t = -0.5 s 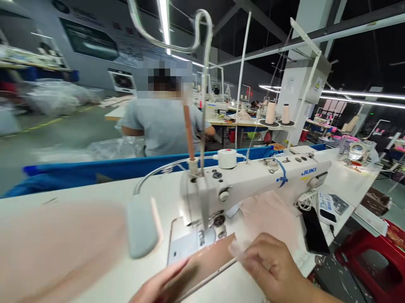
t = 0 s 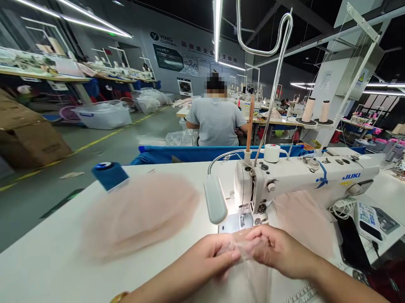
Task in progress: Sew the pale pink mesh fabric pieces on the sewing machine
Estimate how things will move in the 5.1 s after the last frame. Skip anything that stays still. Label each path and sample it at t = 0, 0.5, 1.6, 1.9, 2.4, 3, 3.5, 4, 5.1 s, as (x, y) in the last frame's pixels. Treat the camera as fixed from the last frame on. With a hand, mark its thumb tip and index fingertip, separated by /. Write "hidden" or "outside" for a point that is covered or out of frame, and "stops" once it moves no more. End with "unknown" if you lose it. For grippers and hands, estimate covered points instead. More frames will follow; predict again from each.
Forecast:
pale pink mesh fabric piece: (246, 268) (241, 265) (245, 269) (245, 269) (243, 264) (247, 258) (248, 254) (244, 254) (245, 256)
left hand: (247, 251)/(226, 269) (241, 243)/(225, 263) (241, 244)/(232, 255) (242, 245)/(238, 248) (235, 239)/(234, 243) (236, 241)/(241, 250) (235, 238)/(243, 241) (230, 273)/(237, 268) (236, 259)/(236, 275)
right hand: (248, 254)/(248, 247) (239, 250)/(243, 245) (245, 248)/(244, 251) (246, 245)/(246, 248) (251, 243)/(249, 244) (252, 236)/(244, 243) (253, 228)/(244, 233) (248, 268)/(252, 262) (251, 258)/(261, 262)

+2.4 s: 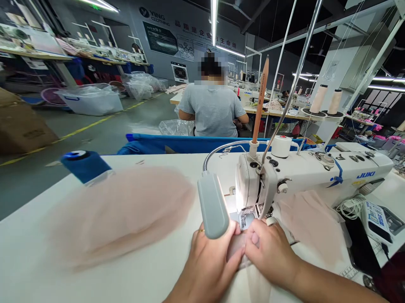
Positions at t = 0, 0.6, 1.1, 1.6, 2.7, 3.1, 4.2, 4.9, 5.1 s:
pale pink mesh fabric piece: (246, 268) (249, 261) (251, 257) (246, 256) (248, 260) (249, 253) (246, 246) (245, 238) (245, 238)
left hand: (237, 240)/(235, 245) (238, 244)/(243, 253) (236, 240)/(245, 242) (230, 276)/(238, 271) (238, 263)/(238, 281) (234, 256)/(244, 265) (234, 252)/(240, 266) (233, 245)/(242, 253) (235, 246)/(238, 260)
right hand: (253, 243)/(252, 245) (254, 236)/(246, 243) (255, 228)/(246, 233) (251, 272)/(255, 265) (255, 264)/(266, 268) (257, 258)/(264, 261) (251, 254)/(254, 260) (258, 245)/(258, 253) (259, 244)/(257, 253)

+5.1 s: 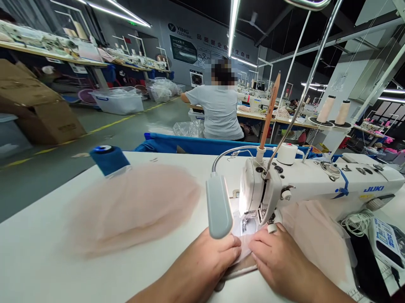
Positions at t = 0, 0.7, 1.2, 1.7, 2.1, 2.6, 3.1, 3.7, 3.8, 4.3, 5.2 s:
pale pink mesh fabric piece: (245, 244) (244, 235) (245, 234) (242, 235) (247, 254) (247, 255) (245, 253) (244, 237) (243, 237) (243, 236) (243, 254)
left hand: (234, 252)/(236, 267) (232, 238)/(235, 248) (233, 238)/(242, 242) (235, 248)/(234, 233) (235, 252)/(237, 266) (236, 256)/(242, 269) (233, 255)/(244, 258) (245, 240)/(239, 243) (244, 238)/(238, 244) (232, 230)/(234, 242) (233, 249)/(239, 259)
right hand: (259, 252)/(256, 262) (259, 241)/(251, 244) (261, 238)/(251, 235) (262, 240)/(250, 234) (264, 248)/(262, 258) (261, 257)/(256, 263) (244, 282)/(247, 258) (259, 232)/(255, 246) (257, 234)/(253, 249) (255, 233)/(249, 246) (246, 262)/(251, 271)

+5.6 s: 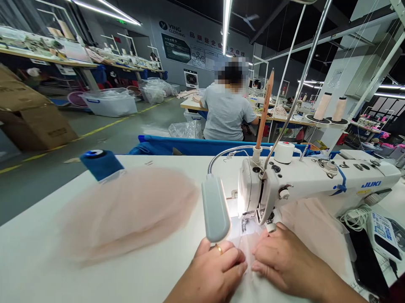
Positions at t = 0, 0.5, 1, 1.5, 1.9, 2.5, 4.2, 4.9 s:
pale pink mesh fabric piece: (248, 256) (246, 249) (244, 242) (244, 248) (245, 243) (242, 226) (230, 279) (236, 266)
left hand: (236, 265)/(243, 275) (236, 247)/(242, 256) (239, 248)/(239, 255) (230, 265)/(240, 280) (229, 251)/(237, 262) (232, 239)/(241, 235) (228, 269)/(229, 265) (237, 279)/(227, 275)
right hand: (250, 268)/(264, 272) (248, 263)/(250, 254) (251, 243)/(249, 253) (252, 263)/(260, 274) (255, 249)/(254, 254) (256, 237)/(248, 228) (239, 262)/(238, 259) unknown

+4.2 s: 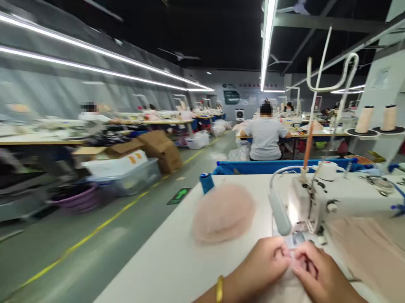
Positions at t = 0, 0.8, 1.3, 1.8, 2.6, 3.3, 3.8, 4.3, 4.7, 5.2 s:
pale pink mesh fabric piece: (289, 278) (293, 267) (292, 272) (290, 277) (298, 272) (289, 268) (295, 282) (296, 279) (298, 282) (297, 275)
left hand: (286, 267)/(286, 265) (295, 277)/(286, 273) unknown

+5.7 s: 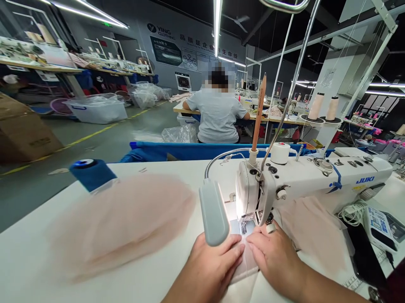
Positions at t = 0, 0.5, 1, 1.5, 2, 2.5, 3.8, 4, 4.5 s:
pale pink mesh fabric piece: (247, 263) (245, 259) (243, 258) (242, 244) (243, 243) (246, 256) (245, 246) (244, 243) (239, 246)
left hand: (233, 251)/(244, 253) (234, 246)/(245, 243) (225, 283)/(236, 274) (234, 256)/(239, 258) (243, 241)/(248, 251) (238, 261)/(241, 277) (237, 253)/(242, 260) (233, 244)/(240, 254) (233, 241)/(234, 239)
right hand: (255, 243)/(250, 253) (258, 238)/(253, 246) (254, 262)/(252, 273) (253, 238)/(249, 248) (251, 238)/(247, 247) (254, 263)/(260, 274) (264, 250)/(255, 258) (265, 247)/(254, 253) (271, 238)/(260, 243)

